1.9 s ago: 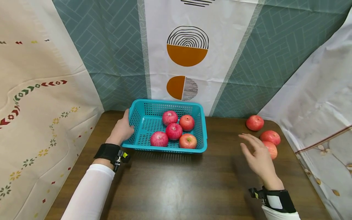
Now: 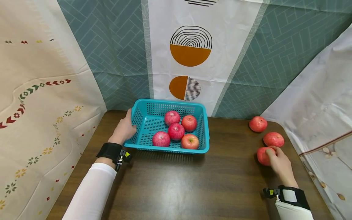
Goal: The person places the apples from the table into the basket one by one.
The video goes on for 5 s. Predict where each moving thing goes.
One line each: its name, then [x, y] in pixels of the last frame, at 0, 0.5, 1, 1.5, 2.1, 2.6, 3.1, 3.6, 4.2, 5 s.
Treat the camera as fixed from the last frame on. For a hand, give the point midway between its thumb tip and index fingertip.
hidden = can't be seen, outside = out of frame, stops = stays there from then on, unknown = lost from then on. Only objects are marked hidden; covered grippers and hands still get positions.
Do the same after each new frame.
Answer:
red-orange apple: [266, 156] [262, 153] [258, 153] [260, 151] [251, 135] [224, 115] [174, 117] [153, 123] [144, 131] [142, 136]
right hand: [269, 148] [254, 148] [250, 148] [252, 147] [242, 131] [215, 112] [164, 115] [143, 124] [135, 130] [133, 136]

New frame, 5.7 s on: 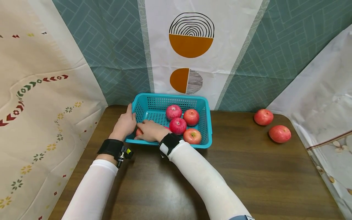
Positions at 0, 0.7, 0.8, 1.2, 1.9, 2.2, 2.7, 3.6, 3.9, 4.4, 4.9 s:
right hand: [133, 133] [134, 133] [134, 134] [136, 131] [165, 126] [186, 129] [226, 140] [261, 142] [276, 136] [272, 129] [271, 132]

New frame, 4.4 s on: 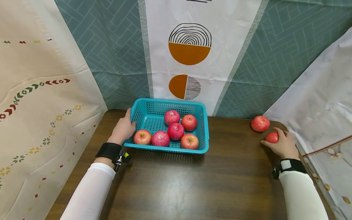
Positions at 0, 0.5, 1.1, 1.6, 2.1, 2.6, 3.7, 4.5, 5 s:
red apple: [274, 139] [274, 140] [274, 141] [275, 140] [264, 129] [229, 114] [156, 119] [154, 123] [153, 126]
right hand: [268, 134] [267, 137] [268, 138] [268, 136] [257, 125] [219, 110] [147, 119] [146, 124] [146, 127]

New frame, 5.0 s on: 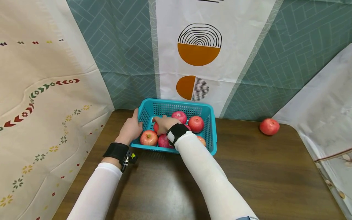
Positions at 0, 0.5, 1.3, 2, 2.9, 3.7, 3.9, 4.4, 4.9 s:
right hand: [153, 128] [153, 128] [153, 126] [166, 125] [215, 115] [261, 132] [267, 133] [265, 121] [259, 128]

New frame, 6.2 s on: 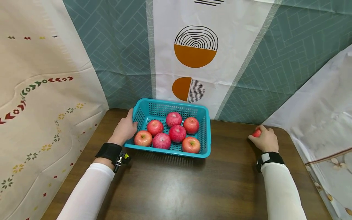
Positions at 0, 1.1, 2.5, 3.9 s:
red apple: [260, 134] [247, 119] [161, 109] [149, 118]
right hand: [253, 133] [238, 118] [151, 111] [143, 118]

